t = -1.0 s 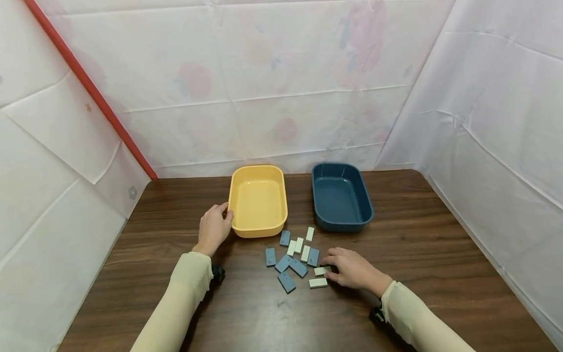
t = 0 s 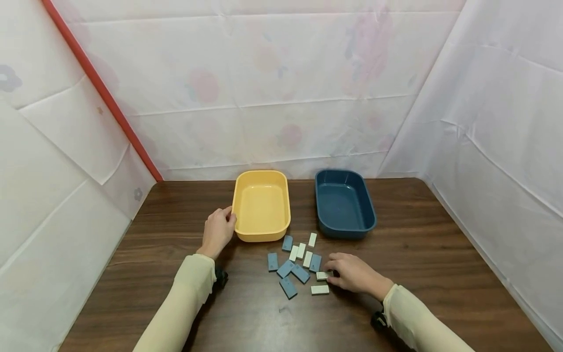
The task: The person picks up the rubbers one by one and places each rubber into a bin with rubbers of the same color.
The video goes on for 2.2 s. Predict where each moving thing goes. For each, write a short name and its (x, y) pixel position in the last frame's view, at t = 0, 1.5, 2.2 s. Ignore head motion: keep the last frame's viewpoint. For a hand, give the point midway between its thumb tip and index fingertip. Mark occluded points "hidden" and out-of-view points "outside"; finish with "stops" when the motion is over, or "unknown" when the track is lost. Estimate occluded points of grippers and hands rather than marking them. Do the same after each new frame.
white rubber: (323, 276) (337, 217) (336, 218)
right hand: (318, 277) (332, 220) (331, 220)

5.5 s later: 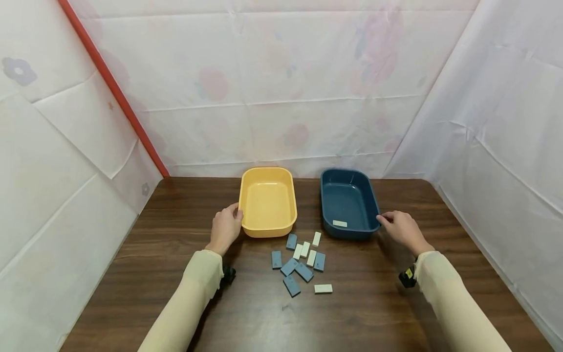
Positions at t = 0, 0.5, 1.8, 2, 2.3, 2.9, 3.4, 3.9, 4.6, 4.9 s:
blue rubber: (276, 259) (276, 259) (276, 259) (276, 259) (276, 259) (277, 259) (277, 259) (280, 254) (274, 231) (269, 220)
left hand: (232, 207) (233, 207) (266, 232) (271, 243) (276, 256) (274, 263) (274, 262) (276, 257) (271, 234) (264, 222)

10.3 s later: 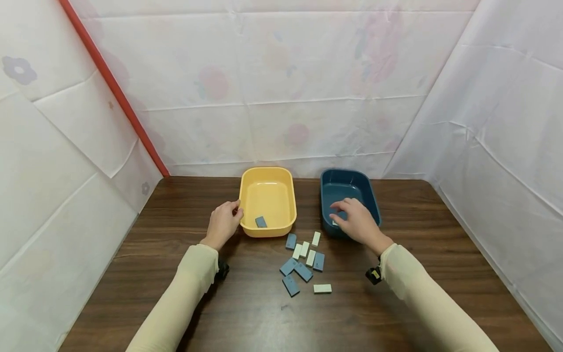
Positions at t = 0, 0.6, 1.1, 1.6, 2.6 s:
white rubber: (296, 251) (296, 251) (297, 253) (297, 253) (317, 220)
right hand: (323, 214) (291, 248) (288, 259) (285, 259) (306, 225)

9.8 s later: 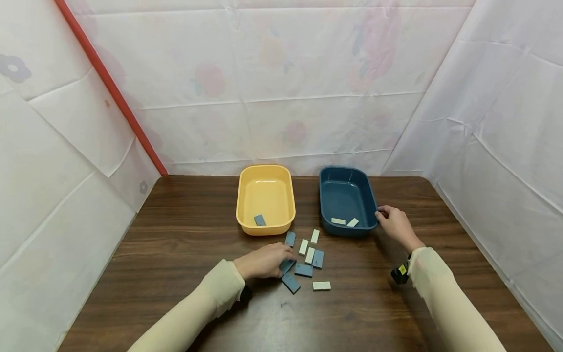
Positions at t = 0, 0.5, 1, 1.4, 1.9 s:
blue rubber: (287, 265) (286, 255) (279, 227) (266, 208) (260, 203)
left hand: (282, 269) (284, 257) (276, 229) (262, 209) (256, 203)

